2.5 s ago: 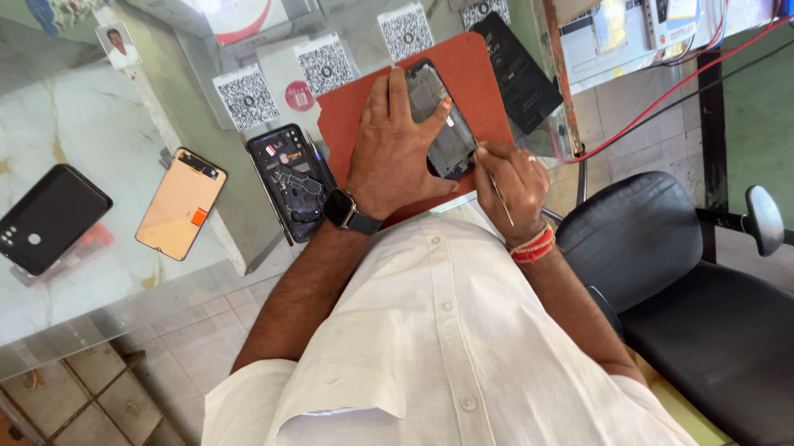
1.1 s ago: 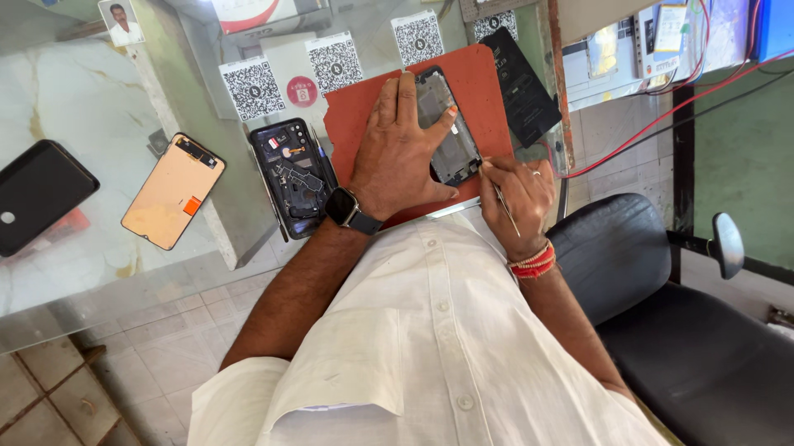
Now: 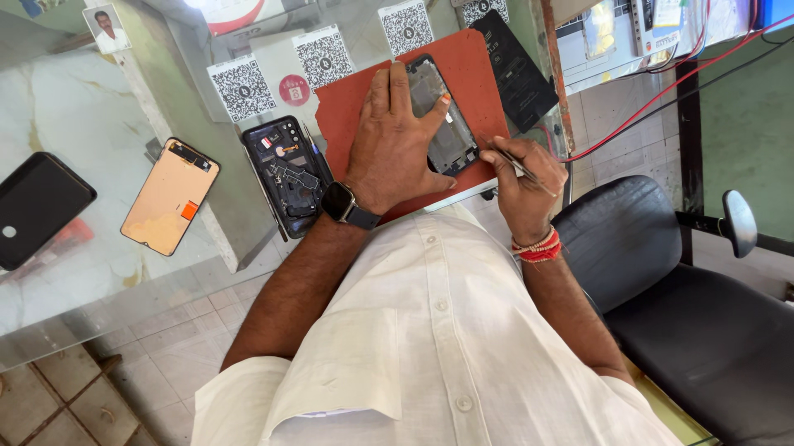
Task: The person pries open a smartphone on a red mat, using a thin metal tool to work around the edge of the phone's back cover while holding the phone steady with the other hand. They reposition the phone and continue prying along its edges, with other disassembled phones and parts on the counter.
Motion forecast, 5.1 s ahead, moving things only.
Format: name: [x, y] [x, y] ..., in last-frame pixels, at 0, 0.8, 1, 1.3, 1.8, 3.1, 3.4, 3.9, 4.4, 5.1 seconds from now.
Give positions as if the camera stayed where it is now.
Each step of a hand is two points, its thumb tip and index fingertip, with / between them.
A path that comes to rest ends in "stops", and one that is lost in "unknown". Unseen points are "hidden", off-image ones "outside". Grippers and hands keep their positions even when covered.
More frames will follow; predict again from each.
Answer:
thin metal pry tool: [522, 170] [501, 174] [495, 179] [498, 187] [497, 187] [517, 180] [502, 174] [498, 180] [488, 183] [491, 181]
right hand: [485, 148]/[498, 143] [475, 145]/[484, 151] [474, 151]/[481, 154] [477, 156]/[483, 161] [478, 156]/[485, 162] [490, 155]/[495, 155] [480, 144]/[485, 153] [475, 143]/[482, 153] [468, 144]/[476, 150] [472, 141]/[478, 147]

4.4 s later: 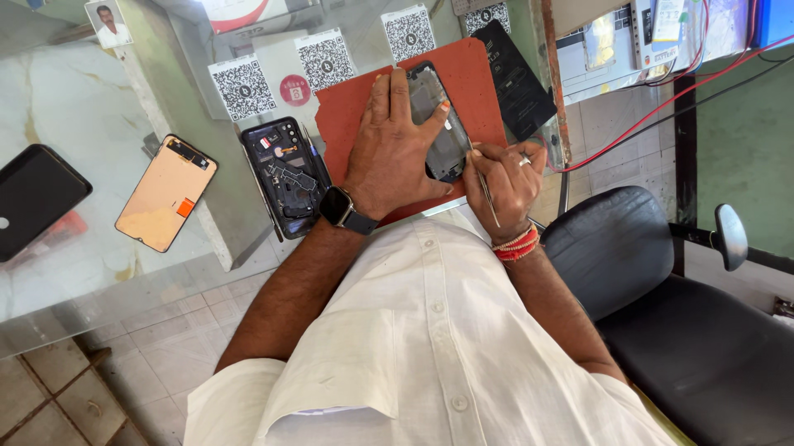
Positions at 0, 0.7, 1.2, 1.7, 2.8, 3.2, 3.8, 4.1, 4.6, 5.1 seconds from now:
thin metal pry tool: [485, 190] [488, 188] [481, 168] [478, 151] [489, 156] [488, 147] [480, 121] [490, 135] [512, 183] [482, 124]
right hand: [466, 150]/[474, 156] [470, 147]/[476, 154] [467, 138]/[471, 143] [463, 126]/[468, 130] [468, 123]/[473, 129] [464, 111]/[469, 117] [459, 98]/[467, 105] [467, 101]/[473, 112] [488, 153]/[493, 159] [457, 94]/[465, 100]

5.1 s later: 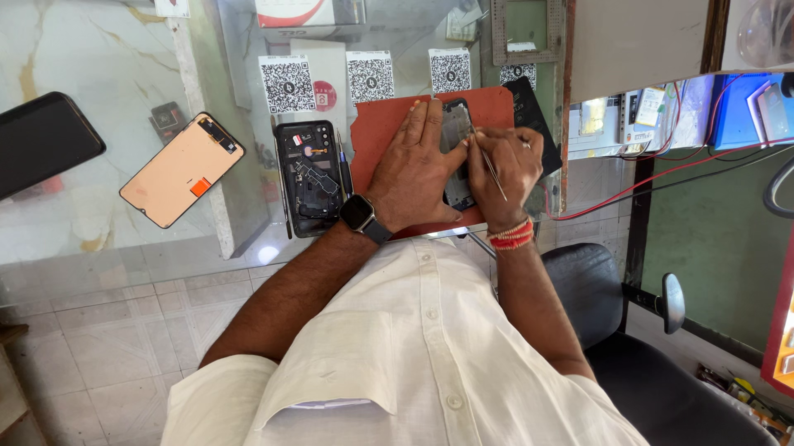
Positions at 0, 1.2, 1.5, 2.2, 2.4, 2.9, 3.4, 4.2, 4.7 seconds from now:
thin metal pry tool: [489, 164] [520, 188] [511, 181] [515, 204] [494, 169] [504, 206] [509, 210] [494, 220] [490, 228]
left hand: [465, 214]/[464, 137] [456, 222]/[458, 142] [450, 221]/[454, 141] [448, 218]/[454, 140] [446, 215]/[454, 140] [440, 218]/[447, 142] [446, 211]/[453, 133] [448, 217]/[453, 138] [448, 218]/[453, 139]
right hand: [471, 132]/[478, 139] [490, 170]/[494, 168] [478, 163]/[483, 161] [486, 185]/[492, 185] [466, 145]/[472, 146] [486, 195]/[490, 197] [484, 187]/[490, 187] [478, 189]/[484, 194] [478, 195]/[483, 196]

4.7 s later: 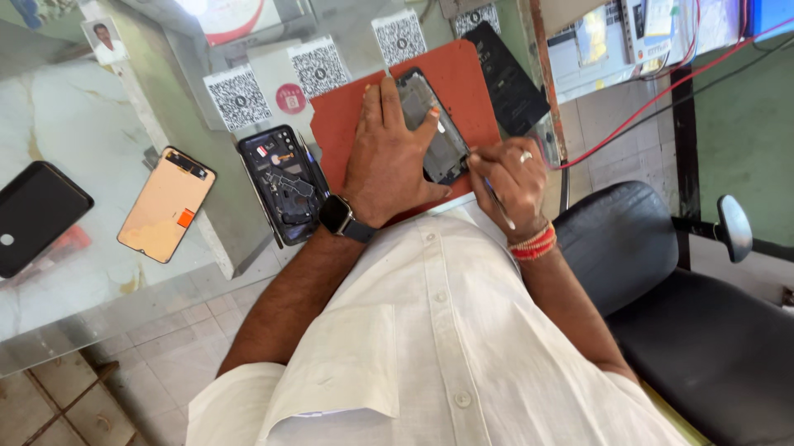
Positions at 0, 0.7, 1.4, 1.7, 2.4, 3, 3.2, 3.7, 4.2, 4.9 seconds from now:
thin metal pry tool: [491, 193] [509, 172] [509, 163] [519, 185] [512, 167] [488, 180] [495, 201] [493, 193] [495, 186] [479, 146]
right hand: [472, 162]/[476, 162] [476, 152]/[481, 152] [473, 142]/[479, 140] [484, 160]/[491, 161] [479, 146]/[483, 144] [469, 148]/[471, 151] [475, 159]/[475, 162] [474, 158]/[477, 161] [472, 150]/[477, 157] [456, 115]/[460, 119]

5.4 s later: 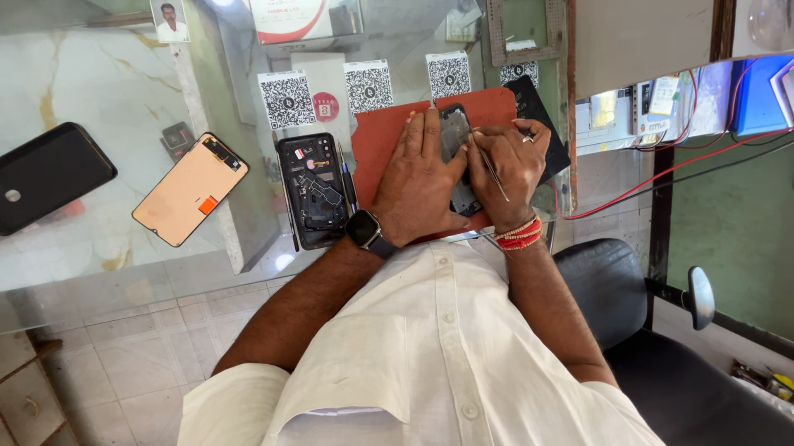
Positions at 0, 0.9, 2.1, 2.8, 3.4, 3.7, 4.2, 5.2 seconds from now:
thin metal pry tool: [490, 166] [493, 158] [525, 138] [518, 149] [517, 158] [507, 154] [503, 164] [493, 153]
right hand: [469, 135]/[476, 142] [471, 128]/[476, 134] [487, 118]/[493, 116] [484, 133]/[487, 132] [485, 134]/[488, 132] [478, 127]/[485, 129] [475, 137]/[484, 140] [469, 125]/[476, 126]

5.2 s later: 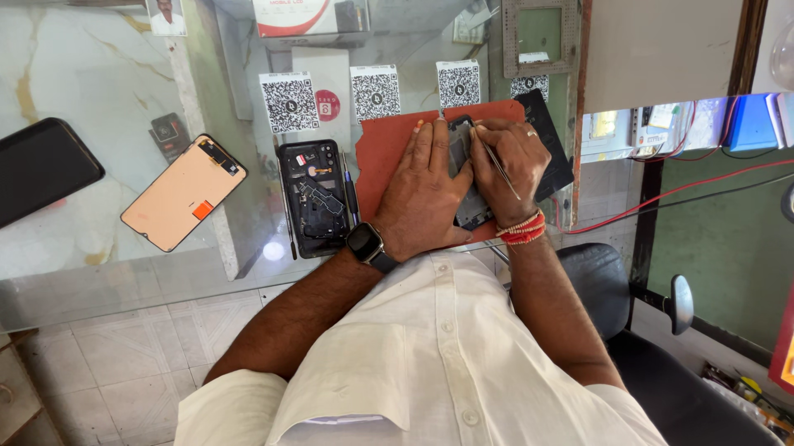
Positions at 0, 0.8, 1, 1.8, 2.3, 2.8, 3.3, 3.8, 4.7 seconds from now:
thin metal pry tool: [496, 162] [502, 154] [502, 160] [497, 160] [496, 160] [512, 162] [521, 117] [458, 111] [501, 111]
right hand: [473, 131]/[480, 134] [475, 129]/[482, 131] [474, 133]/[481, 135] [471, 127]/[480, 131] [475, 134]/[482, 140] [488, 133]/[493, 136] [515, 114]/[508, 101] [473, 119]/[484, 117] [476, 122]/[483, 118]

